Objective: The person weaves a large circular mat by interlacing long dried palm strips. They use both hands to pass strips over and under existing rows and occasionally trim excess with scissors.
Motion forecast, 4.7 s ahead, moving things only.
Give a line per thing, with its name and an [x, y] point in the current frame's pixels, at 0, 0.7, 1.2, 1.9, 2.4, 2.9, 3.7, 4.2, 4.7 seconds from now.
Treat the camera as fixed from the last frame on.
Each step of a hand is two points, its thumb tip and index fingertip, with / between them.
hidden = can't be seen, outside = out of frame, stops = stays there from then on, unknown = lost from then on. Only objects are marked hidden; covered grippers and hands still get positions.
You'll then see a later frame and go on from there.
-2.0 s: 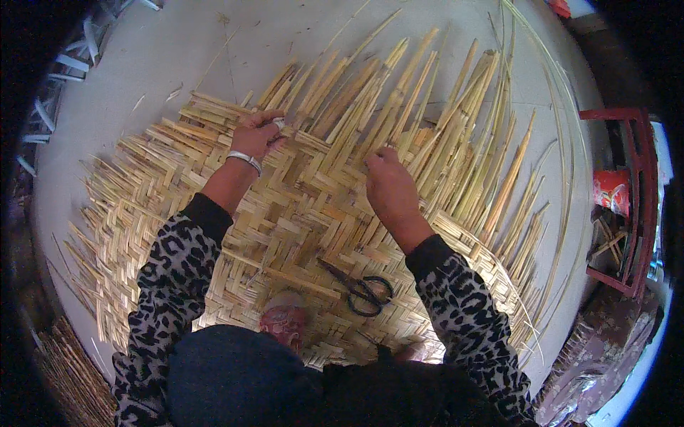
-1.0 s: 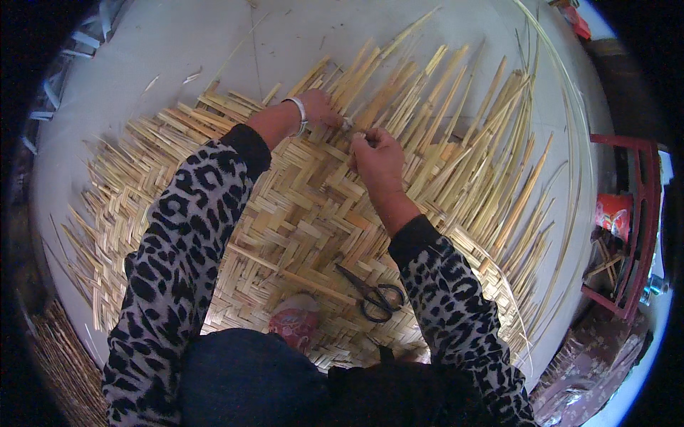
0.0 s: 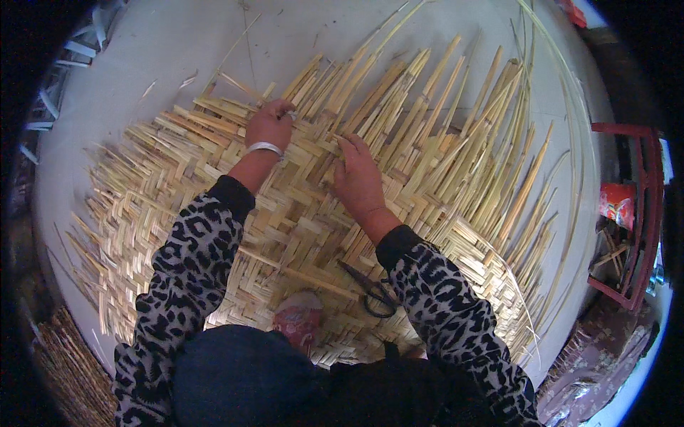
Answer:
black-handled scissors: [370, 288] [365, 284] [379, 288] [504, 329] [517, 322] [530, 317] [522, 320] [469, 322] [444, 336]
long pale palm strip: [488, 246] [488, 246] [488, 246] [488, 246] [500, 263] [515, 258] [501, 260] [498, 241] [465, 168]
left hand: [288, 115]/[289, 104] [299, 160]/[295, 135] [302, 288]/[314, 269] [399, 284]/[407, 270] [484, 246]/[490, 232] [514, 258]/[504, 251] [498, 247]/[483, 242] [473, 227]/[469, 217] [477, 197]/[464, 198]
right hand: [341, 162]/[342, 141] [378, 293]/[375, 282] [396, 306]/[390, 288] [510, 324]/[496, 317] [528, 324]/[511, 312] [539, 318]/[521, 307] [519, 316]/[514, 318] [468, 331]/[477, 319] [501, 198]/[501, 189]

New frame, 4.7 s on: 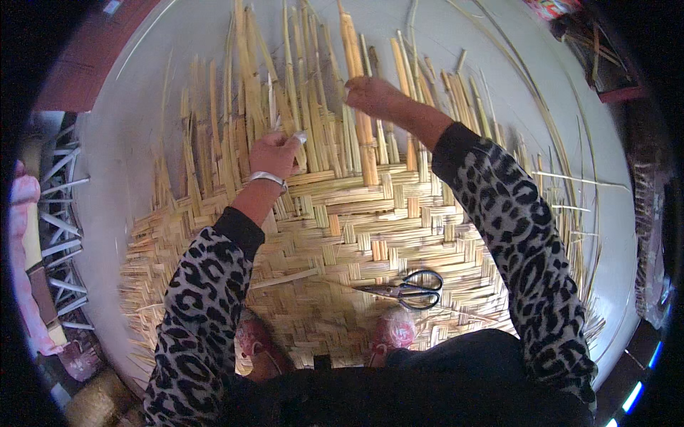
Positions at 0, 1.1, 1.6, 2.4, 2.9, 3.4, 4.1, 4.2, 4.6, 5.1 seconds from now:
long pale palm strip: [321, 112] [317, 154] [375, 95] [437, 146] [437, 147] [443, 148] [364, 89] [365, 90] [359, 100] [362, 128]
left hand: [299, 136]/[294, 148] [315, 144]/[308, 142] [319, 144]/[309, 151] [302, 181]/[295, 160] [310, 191]/[308, 169] [383, 162]/[375, 154] [369, 148]/[361, 151] stops
right hand: [340, 108]/[347, 97] [327, 80]/[320, 88] [359, 96]/[355, 95] [398, 146]/[393, 144] [404, 150]/[397, 146] [430, 163]/[417, 153] [401, 135]/[407, 135] [406, 133]/[408, 132] [399, 136]/[398, 127] [382, 134]/[396, 137]

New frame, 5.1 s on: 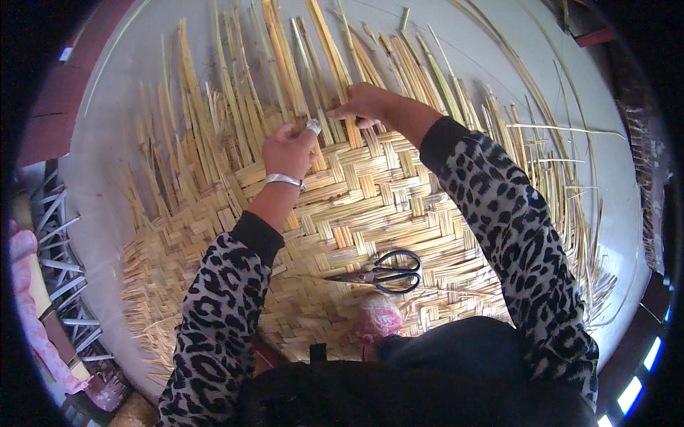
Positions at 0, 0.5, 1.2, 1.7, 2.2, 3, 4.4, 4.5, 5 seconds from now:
long pale palm strip: [318, 112] [381, 77] [418, 118] [433, 109] [408, 93] [377, 74] [428, 112] [428, 114] [430, 117]
left hand: [313, 130]/[310, 136] [321, 137]/[318, 132] [316, 169]/[319, 142] [360, 136]/[367, 121] [386, 125]/[374, 122] [374, 117]/[364, 118] [371, 132]/[369, 120] [370, 145]/[372, 128] [372, 160]/[377, 134]
right hand: [327, 115]/[345, 115] [347, 100]/[345, 98] [375, 132]/[375, 123] [419, 115]/[412, 106] [436, 103]/[426, 97] [396, 100]/[409, 97] [427, 112]/[426, 108] [429, 117]/[429, 111] [439, 109]/[435, 103]

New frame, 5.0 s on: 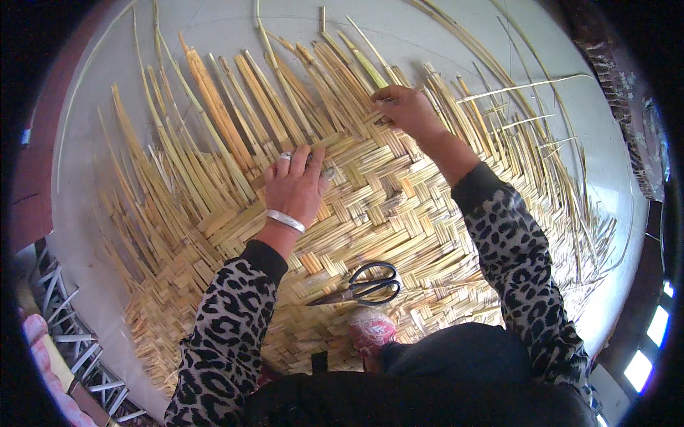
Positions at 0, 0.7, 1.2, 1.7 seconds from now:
left hand: [321, 178]/[320, 151] [318, 171]/[313, 147] [318, 172]/[310, 147] [311, 176]/[305, 149]

